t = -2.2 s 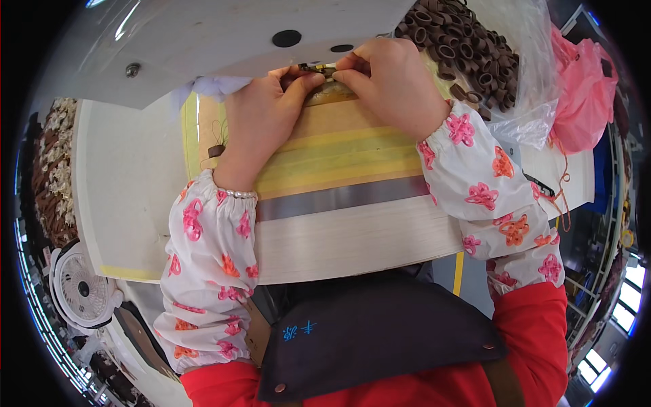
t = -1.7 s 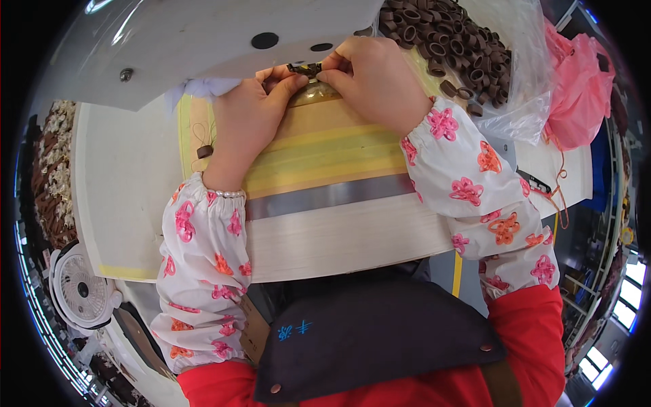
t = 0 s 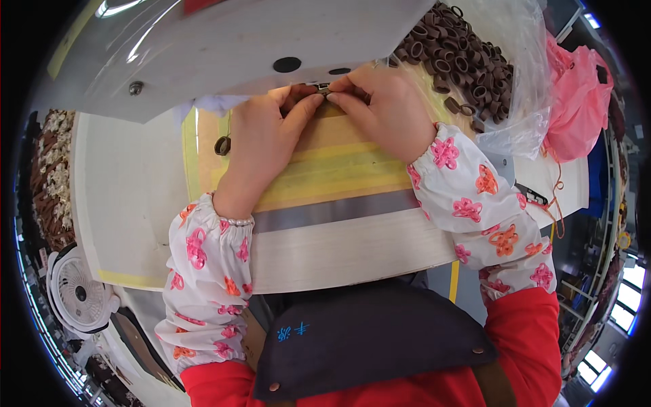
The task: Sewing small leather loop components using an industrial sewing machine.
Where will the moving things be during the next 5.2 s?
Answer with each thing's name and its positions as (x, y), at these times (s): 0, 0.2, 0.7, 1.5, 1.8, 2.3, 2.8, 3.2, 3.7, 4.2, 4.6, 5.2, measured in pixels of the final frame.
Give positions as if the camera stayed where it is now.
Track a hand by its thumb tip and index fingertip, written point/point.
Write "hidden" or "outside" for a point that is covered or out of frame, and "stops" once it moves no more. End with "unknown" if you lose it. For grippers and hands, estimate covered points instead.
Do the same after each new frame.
small brown leather loop: (223, 146) (223, 146) (223, 146) (223, 146) (223, 146) (217, 155) (199, 127) stops
small brown leather loop: (324, 94) (326, 93) (325, 91) (322, 91) (324, 88) (258, 129) (208, 156) stops
small brown leather loop: hidden hidden hidden hidden hidden (441, 82) (349, 110) (347, 111) (343, 112) (336, 106) (330, 102) (325, 88)
left hand: (317, 101)/(307, 98) (316, 97)/(298, 117) (315, 94)/(301, 102) (314, 93)/(303, 98) (314, 91)/(304, 94) (251, 131)/(235, 150) (299, 110)/(291, 84) (309, 105)/(294, 103) (322, 110)/(312, 106) (330, 124)/(324, 121) (321, 107)/(310, 100) (316, 90)/(304, 92)
right hand: (335, 99)/(340, 86) (338, 95)/(342, 88) (344, 89)/(350, 87) (339, 88)/(349, 90) (337, 87)/(345, 82) (440, 88)/(447, 78) (363, 106)/(359, 96) (343, 129)/(336, 118) (344, 121)/(334, 95) (338, 135)/(326, 112) (339, 104)/(342, 95) (338, 86)/(341, 80)

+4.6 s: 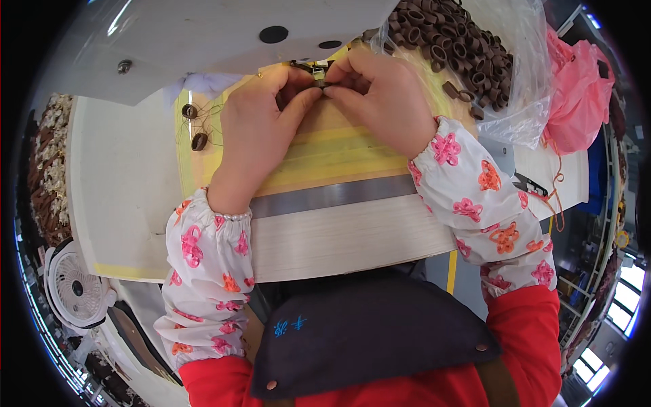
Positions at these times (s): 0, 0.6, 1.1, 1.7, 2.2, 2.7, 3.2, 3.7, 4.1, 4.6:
small brown leather loop: (324, 86) (320, 73) (315, 76) (318, 74) (343, 110) (336, 105) (319, 87) (321, 75) stops
left hand: (316, 91)/(304, 85) (310, 74)/(298, 77) (303, 77)/(289, 82) (306, 76)/(292, 81) (336, 149)/(332, 145) (308, 104)/(306, 92) (311, 93)/(302, 88) (312, 79)/(302, 80) (310, 76)/(296, 85) (307, 77)/(291, 88)
right hand: (334, 89)/(337, 79) (333, 71)/(336, 64) (334, 70)/(339, 68) (330, 72)/(339, 67) (328, 110)/(335, 103) (336, 121)/(340, 110) (329, 86)/(333, 74) (333, 76)/(340, 69) (333, 73)/(340, 67) (335, 75)/(344, 71)

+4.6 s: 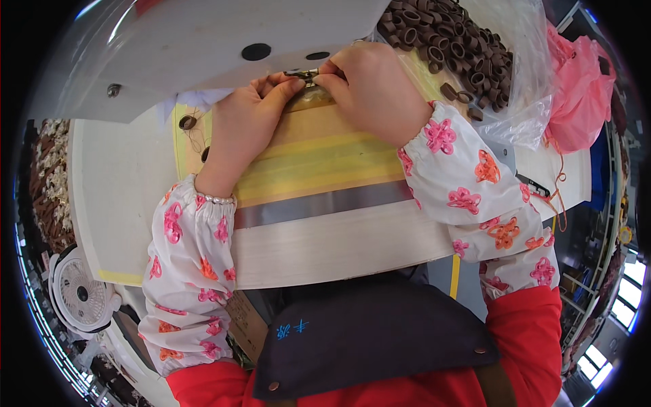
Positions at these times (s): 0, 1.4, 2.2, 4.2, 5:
small brown leather loop: (309, 79) (228, 118) (205, 148) stops
small brown leather loop: hidden (487, 36) hidden (312, 78) (319, 87)
left hand: (298, 81)/(284, 91) (246, 116)/(234, 89) (310, 116)/(303, 110) (300, 78)/(286, 82) (311, 126)/(312, 121)
right hand: (327, 78)/(336, 73) (480, 37)/(484, 23) (315, 125)/(303, 105) (325, 77)/(335, 72) (315, 97)/(326, 89)

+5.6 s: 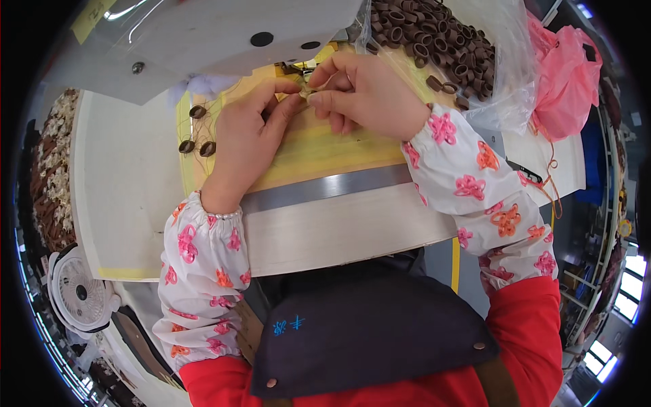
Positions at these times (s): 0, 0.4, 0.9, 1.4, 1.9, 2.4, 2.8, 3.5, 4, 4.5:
small brown leather loop: (186, 147) (186, 147) (186, 147) (186, 147) (186, 147) (186, 147) (197, 154) (185, 148) stops
small brown leather loop: (311, 97) (306, 87) (310, 76) (310, 75) (307, 76) (310, 73) (239, 120) (200, 151) stops
small brown leather loop: (434, 83) (434, 83) (434, 83) (434, 83) (434, 83) (434, 83) (439, 77) (329, 88) (315, 97) (313, 98)
left hand: (294, 101)/(293, 92) (302, 94)/(295, 87) (300, 81)/(291, 88) (308, 78)/(286, 100) (299, 82)/(287, 89) (297, 77)/(287, 81) (224, 130)/(213, 143) (291, 89)/(279, 79) (302, 103)/(302, 100) (304, 99)/(300, 97)
right hand: (314, 102)/(318, 92) (315, 84)/(321, 72) (322, 76)/(327, 70) (325, 76)/(334, 71) (323, 75)/(331, 73) (316, 79)/(329, 73) (432, 77)/(435, 68) (330, 88)/(320, 79) (329, 94)/(320, 82) (326, 99)/(320, 91)

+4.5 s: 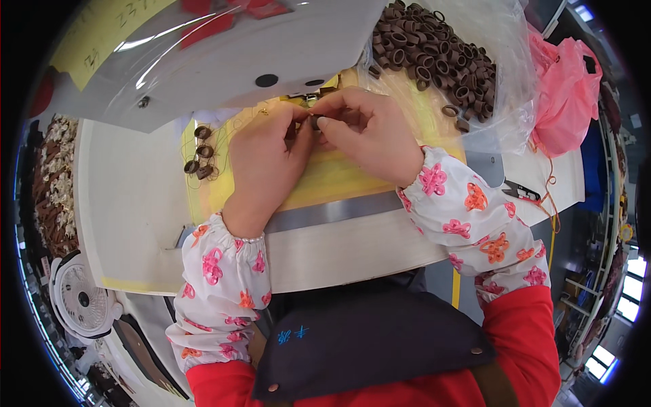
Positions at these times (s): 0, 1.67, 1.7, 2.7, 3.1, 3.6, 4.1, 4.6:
small brown leather loop: (315, 122) (312, 104) (311, 104) (311, 102) (311, 108) (311, 110) (311, 113) (311, 116)
left hand: (307, 123)/(303, 121) (303, 108)/(292, 109) (303, 108)/(290, 111) (302, 105)/(290, 108) (306, 109)/(295, 104) (316, 151)/(321, 138) (308, 120)/(306, 129) (304, 120)/(300, 109)
right hand: (328, 123)/(322, 115) (327, 102)/(332, 100) (327, 100)/(333, 99) (326, 99)/(331, 97) (329, 101)/(336, 99) (317, 121)/(323, 118) (332, 158)/(330, 152) (322, 112)/(329, 103)

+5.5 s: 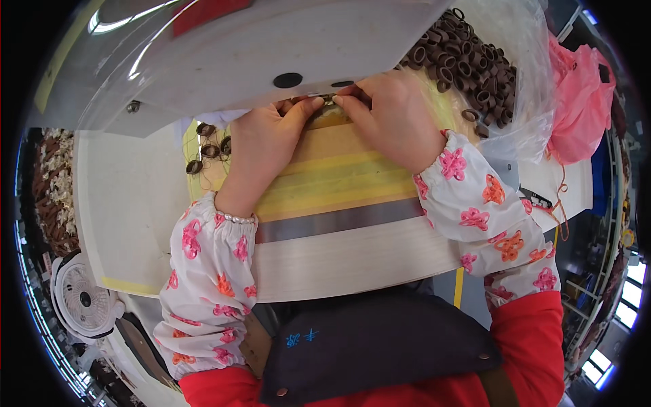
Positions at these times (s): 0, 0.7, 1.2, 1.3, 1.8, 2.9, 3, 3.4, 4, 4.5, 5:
small brown leather loop: (194, 167) (194, 167) (194, 167) (194, 167) (192, 180) (192, 167) stops
small brown leather loop: (329, 100) (326, 98) (325, 94) (323, 100) (248, 134) (225, 144) stops
small brown leather loop: (470, 115) (470, 115) (470, 115) (470, 115) (466, 112) hidden hidden hidden hidden (328, 113) (329, 97)
left hand: (319, 103)/(304, 114) (314, 101)/(298, 114) (314, 100)/(302, 102) (321, 116)/(312, 115) (221, 156)/(220, 149) (331, 131)/(314, 123) (324, 136)/(312, 129) (318, 135)/(312, 126) (315, 144)/(318, 133) (322, 116)/(314, 112) (320, 102)/(306, 104)
right hand: (347, 96)/(353, 93) (338, 94)/(346, 88) (338, 99)/(345, 93) (348, 112)/(356, 106) (467, 113)/(471, 105) (332, 147)/(315, 115) (330, 147)/(310, 120) (329, 148)/(312, 124) (327, 152)/(311, 129) (338, 122)/(342, 109) (341, 98)/(346, 92)

